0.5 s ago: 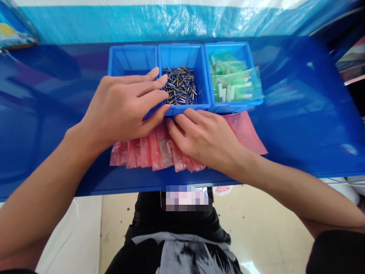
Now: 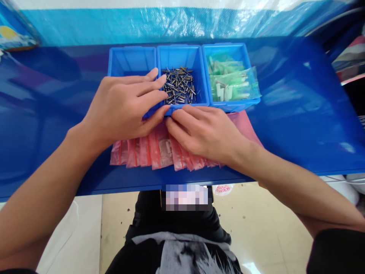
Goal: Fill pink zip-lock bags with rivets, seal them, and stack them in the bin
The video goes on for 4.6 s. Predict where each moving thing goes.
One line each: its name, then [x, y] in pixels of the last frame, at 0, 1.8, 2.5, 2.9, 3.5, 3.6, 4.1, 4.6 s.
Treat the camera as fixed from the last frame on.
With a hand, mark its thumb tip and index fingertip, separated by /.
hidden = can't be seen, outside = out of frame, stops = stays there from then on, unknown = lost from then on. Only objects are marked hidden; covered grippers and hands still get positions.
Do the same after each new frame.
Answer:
metal rivet: hidden hidden hidden hidden [194, 103] [194, 105] [195, 115] hidden

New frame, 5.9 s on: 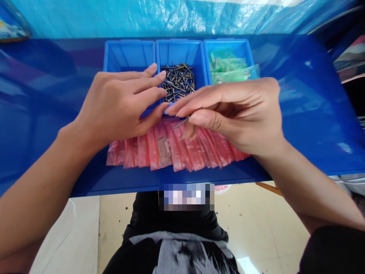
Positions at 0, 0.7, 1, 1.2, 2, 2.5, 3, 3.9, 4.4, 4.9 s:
metal rivet: hidden hidden hidden hidden hidden hidden hidden [191, 111] [210, 66] [175, 62]
right hand: [187, 125]/[182, 117] [234, 59]/[234, 16] [223, 114]/[213, 129] [214, 120]/[207, 131] [194, 110]/[184, 100] [191, 123]/[182, 126] [201, 123]/[195, 128] [188, 127]/[181, 107] [203, 95]/[207, 53] [207, 94]/[203, 60]

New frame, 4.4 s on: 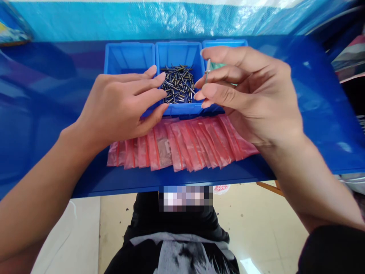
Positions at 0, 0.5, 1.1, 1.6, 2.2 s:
pink zip-lock bag: [241, 143] [241, 143] [241, 143] [235, 127] [239, 134]
row of overlapping pink zip-lock bags: [173, 145] [173, 145] [173, 145] [174, 143] [179, 139]
metal rivet: [208, 68] [174, 64] hidden hidden hidden
left hand: [160, 108]/[166, 96] [160, 110]/[166, 97] [160, 109]/[166, 100] [172, 175]/[181, 160] [181, 164]/[186, 144]
right hand: [202, 96]/[205, 56] [206, 95]/[201, 62] [208, 101]/[199, 113] [224, 163]/[211, 145] [227, 142]/[243, 145]

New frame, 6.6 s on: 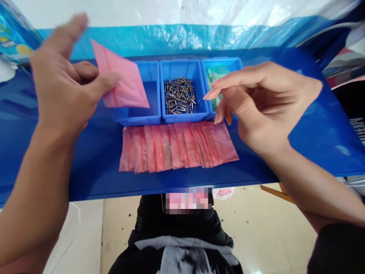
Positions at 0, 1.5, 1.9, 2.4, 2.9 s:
pink zip-lock bag: [122, 78] [145, 87] stops
left hand: [132, 97]/[108, 42] [162, 123]/[173, 112] [162, 123]/[170, 118] [164, 129]/[171, 111] [164, 133]/[165, 114]
right hand: [227, 90]/[211, 90] [204, 119]/[196, 120] [202, 119]/[197, 122] unknown

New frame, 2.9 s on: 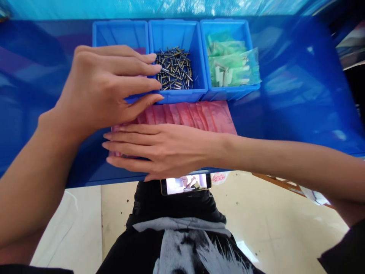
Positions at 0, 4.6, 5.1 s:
pink zip-lock bag: [220, 118] [187, 20] [183, 40]
left hand: [158, 114]/[160, 90] [125, 23]/outside [155, 56]/[143, 25]
right hand: [142, 173]/[111, 158] [235, 45]/[230, 63] unknown

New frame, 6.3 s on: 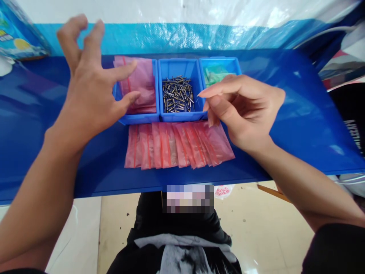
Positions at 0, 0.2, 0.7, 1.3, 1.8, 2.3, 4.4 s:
pink zip-lock bag: [137, 84] [137, 84] [142, 96] [143, 103] [143, 103] [143, 103] hidden
pink zip-lock bag: [218, 144] [218, 144] [218, 144] [218, 144] [222, 153] hidden hidden
left hand: [142, 91]/[137, 64] [150, 103]/[148, 80] [153, 108]/[153, 84] [164, 117]/[167, 89] [162, 120]/[167, 104] [200, 171]/[219, 132] [141, 146]/[145, 88]
right hand: [209, 101]/[202, 96] [210, 103]/[200, 101] [207, 113]/[191, 117] [195, 137]/[214, 138] [202, 133]/[188, 136] [212, 130]/[218, 98] unknown

